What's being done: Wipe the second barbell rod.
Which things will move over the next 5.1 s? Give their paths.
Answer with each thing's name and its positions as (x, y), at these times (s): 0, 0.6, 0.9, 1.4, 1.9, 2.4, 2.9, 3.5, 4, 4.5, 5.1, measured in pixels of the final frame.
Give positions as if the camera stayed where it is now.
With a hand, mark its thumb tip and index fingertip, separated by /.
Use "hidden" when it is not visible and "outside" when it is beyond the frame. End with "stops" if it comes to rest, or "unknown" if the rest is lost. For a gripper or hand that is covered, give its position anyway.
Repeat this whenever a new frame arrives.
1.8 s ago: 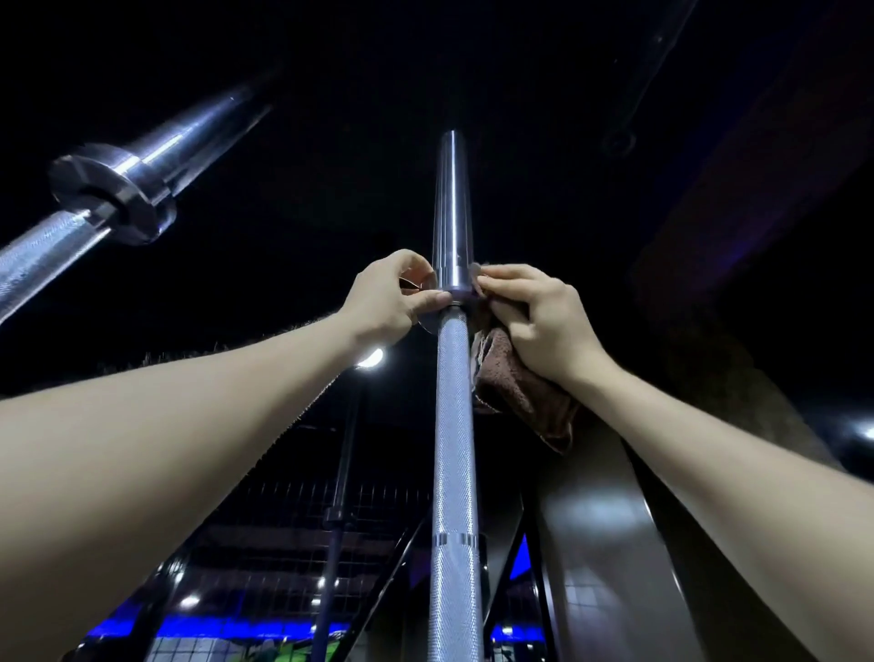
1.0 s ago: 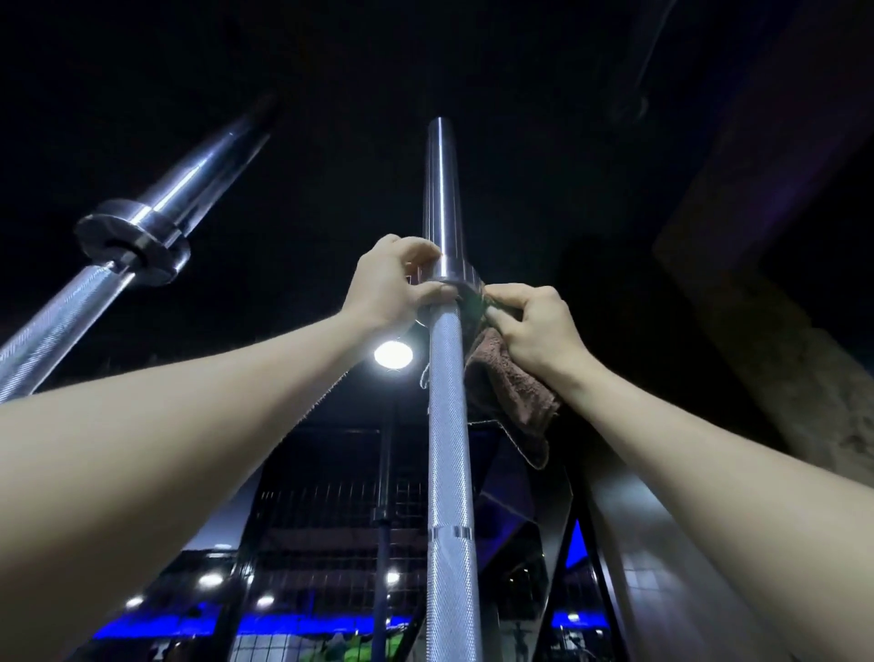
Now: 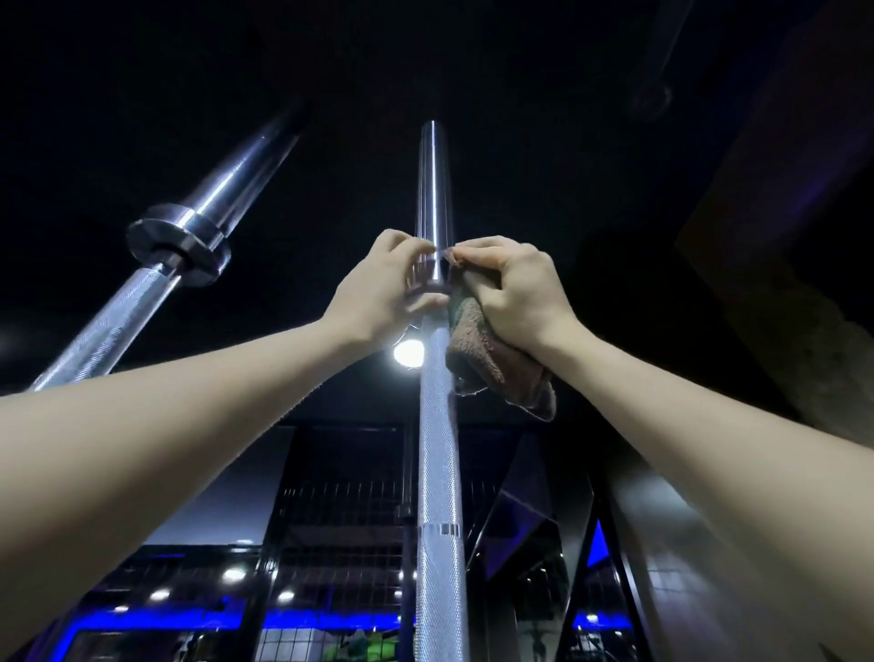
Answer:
brown cleaning cloth: (494, 358) (495, 366) (502, 374) (506, 361) (544, 375) (546, 381) (545, 363) (584, 423) (546, 406) (505, 392) (527, 433)
left hand: (448, 292)/(434, 255) (438, 295)/(419, 261) (445, 277)/(430, 257) (444, 282)/(432, 263) (447, 285)/(438, 266) (465, 280)/(450, 287) (481, 295)/(462, 299) (493, 406)/(495, 389) (517, 494)/(533, 447) (500, 507)/(489, 429) (506, 510)/(488, 439)
right hand: (469, 268)/(447, 257) (475, 284)/(455, 269) (483, 302)/(466, 286) (488, 284)/(465, 275) (511, 297)/(497, 281) (516, 300)/(492, 291) (513, 282)/(495, 282) (551, 337)/(532, 333) (485, 323)/(484, 307) (439, 332)/(454, 327) (439, 388)/(459, 340)

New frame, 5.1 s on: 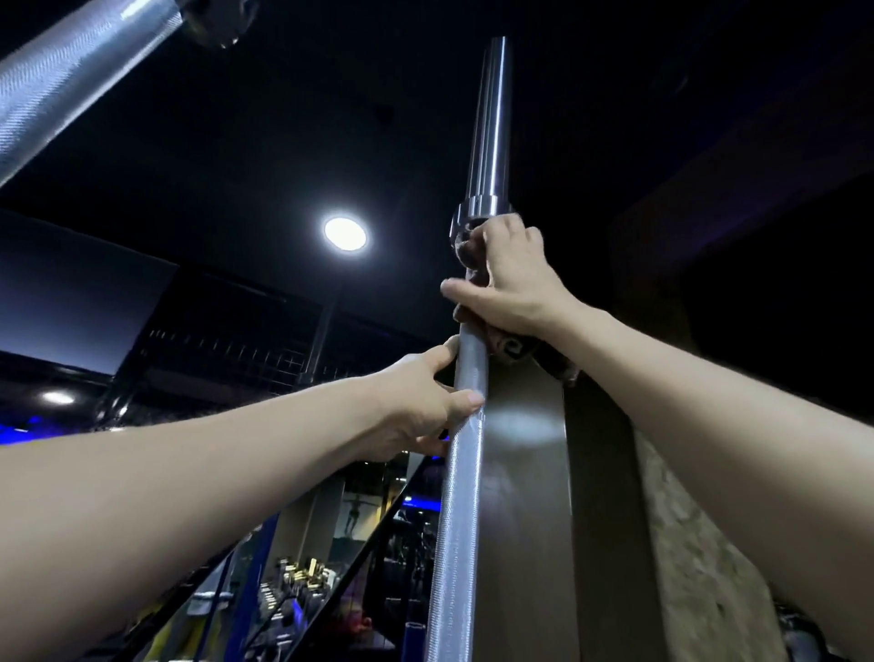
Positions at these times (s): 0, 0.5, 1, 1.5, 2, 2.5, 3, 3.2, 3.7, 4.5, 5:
brown cleaning cloth: (508, 338) (468, 302) (447, 302) (460, 278) (450, 273) (468, 310) (465, 307) (494, 372) (468, 379) (470, 309) (505, 425)
left hand: (484, 393)/(474, 333) (457, 389)/(445, 329) (458, 383)/(446, 320) (458, 381)/(452, 321) (455, 383)/(443, 318) (454, 384)/(452, 330) (457, 386)/(456, 337) (460, 391)/(461, 353) (450, 390)/(456, 354) (455, 385)/(453, 344) (456, 427)/(457, 377)
right hand: (446, 274)/(475, 235) (436, 253)/(448, 227) (424, 251)/(435, 246) (447, 215)/(456, 220) (452, 214)/(461, 218) (425, 239)/(431, 229) (431, 233)/(435, 221) (417, 283)/(427, 267) (408, 288)/(415, 282) (423, 230)/(433, 222) (398, 360)/(420, 290)

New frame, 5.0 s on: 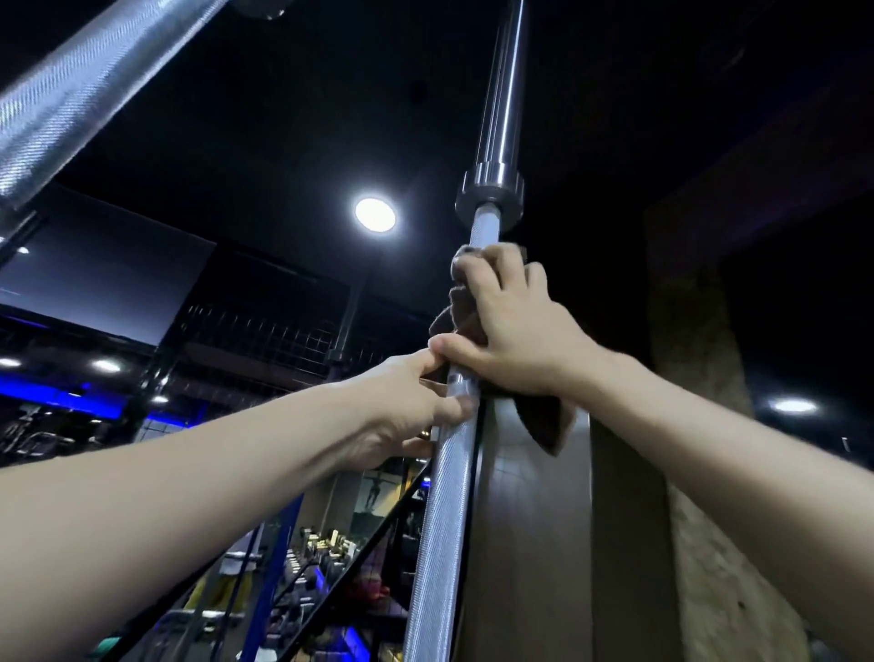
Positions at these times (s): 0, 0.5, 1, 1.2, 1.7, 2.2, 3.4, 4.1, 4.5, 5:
brown cleaning cloth: (533, 401) (490, 366) (458, 328) (459, 299) (510, 402) (498, 399) (497, 536) (502, 422) (504, 568) (494, 588)
left hand: (485, 400)/(486, 352) (467, 397)/(469, 344) (481, 403)/(478, 350) (478, 403)/(470, 345) (466, 433)/(478, 383) (460, 440)/(471, 387) (459, 485)/(482, 436) (456, 486)/(468, 429) (459, 529)/(473, 457) (459, 534)/(451, 446)
right hand: (430, 333)/(452, 266) (421, 278)/(445, 247) (433, 286)/(456, 255) (440, 250)/(455, 238) (437, 330)/(449, 278) (443, 306)/(479, 261) (437, 378)/(491, 347) (443, 301)/(495, 299) (419, 402)/(489, 358) (419, 420)/(494, 359)

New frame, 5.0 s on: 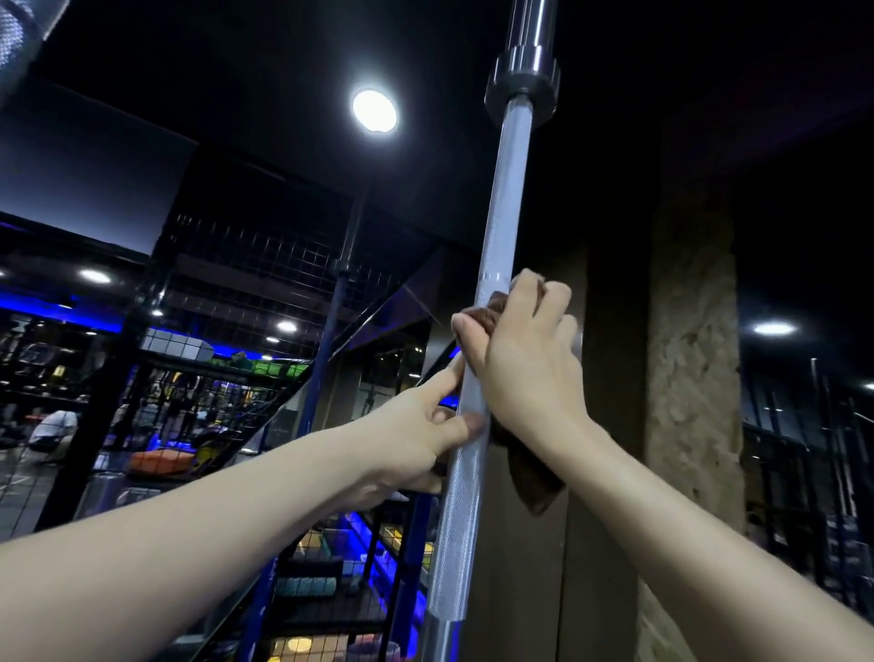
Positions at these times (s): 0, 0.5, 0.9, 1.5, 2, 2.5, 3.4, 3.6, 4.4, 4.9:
brown cleaning cloth: (522, 450) (522, 441) (525, 363) (527, 395) (525, 376) (529, 325) (515, 637) outside outside outside
left hand: (495, 407)/(485, 336) (486, 411)/(487, 345) (481, 432)/(487, 367) (480, 470)/(479, 405) (480, 467)/(479, 405) (477, 462)/(473, 399) (428, 538)/(442, 492) (423, 569)/(449, 567) outside outside
right hand: (457, 311)/(529, 256) (461, 293)/(527, 245) (478, 232)/(541, 200) (473, 264)/(546, 217) (469, 253)/(547, 208) (470, 210)/(540, 185) (439, 469)/(484, 464) (436, 526)/(482, 512) outside unknown

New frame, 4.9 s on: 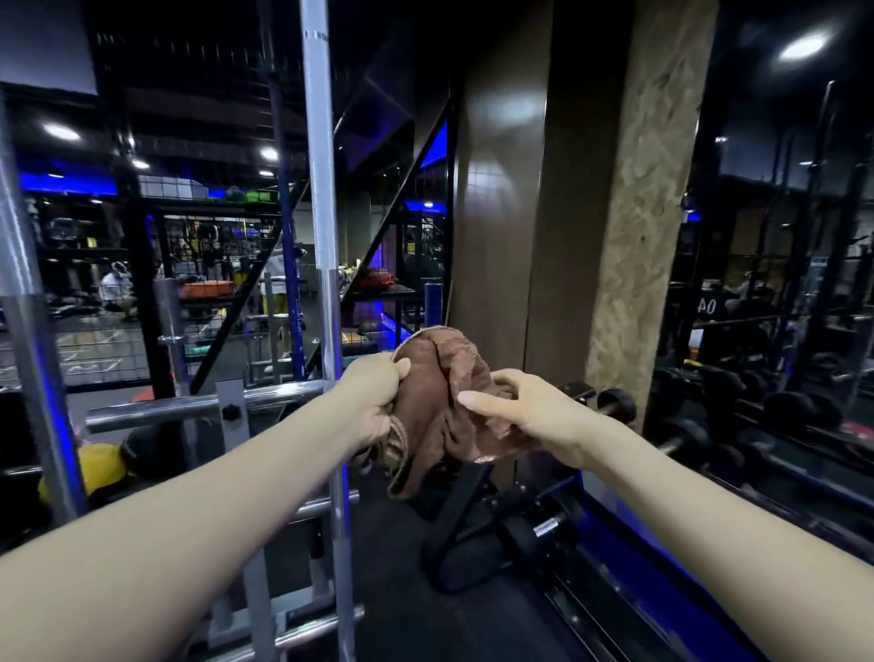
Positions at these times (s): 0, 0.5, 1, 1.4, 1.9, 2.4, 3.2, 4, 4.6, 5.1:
brown cleaning cloth: (444, 407) (433, 441) (429, 438) (433, 449) (433, 440) (450, 447) (363, 222) (326, 20) (352, 30) (342, 39)
left hand: (405, 366)/(424, 358) (360, 388)/(379, 382) (386, 402)/(393, 415) (408, 383)/(412, 402) (399, 402)/(348, 384) (443, 417)/(457, 398) (350, 184)/(354, 180) outside (375, 36)/outside (359, 32)/(311, 13)
right hand: (452, 398)/(466, 408) (492, 410)/(503, 413) (489, 334)/(482, 349) (473, 399)/(483, 356) (461, 366)/(457, 373) (473, 366)/(500, 367) (363, 182)/(353, 197) outside outside outside/(333, 3)

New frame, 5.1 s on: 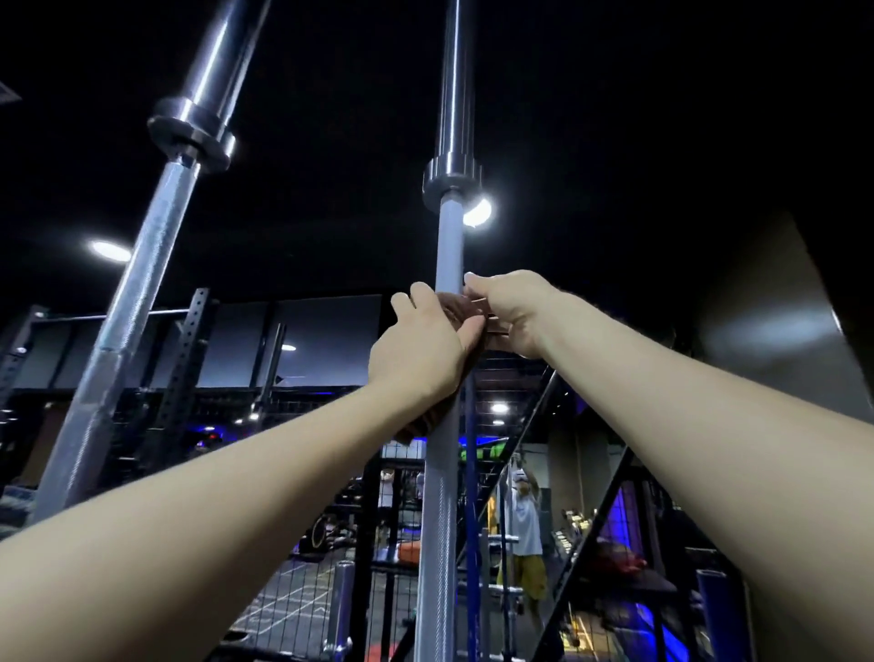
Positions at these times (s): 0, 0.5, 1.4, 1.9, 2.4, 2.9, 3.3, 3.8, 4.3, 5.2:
brown cleaning cloth: (462, 328) (457, 354) (465, 366) (456, 380) (459, 395) (462, 402) (456, 373) (459, 402) (457, 414) (453, 519)
left hand: (480, 316)/(428, 312) (477, 326)/(426, 322) (484, 340)/(436, 324) (475, 360)/(429, 338) (477, 364)/(435, 342) (477, 380)/(433, 360) (472, 340)/(423, 325) (473, 367)/(427, 346) (472, 376)/(422, 355) (476, 483)/(430, 441)
right hand: (461, 276)/(454, 297) (452, 295)/(447, 309) (459, 275)/(466, 279) (437, 282)/(448, 288) (442, 291)/(446, 306) (441, 315)/(444, 321) (442, 316)/(442, 325) (439, 342)/(440, 349) (438, 353)/(441, 364) (438, 397)/(443, 410)

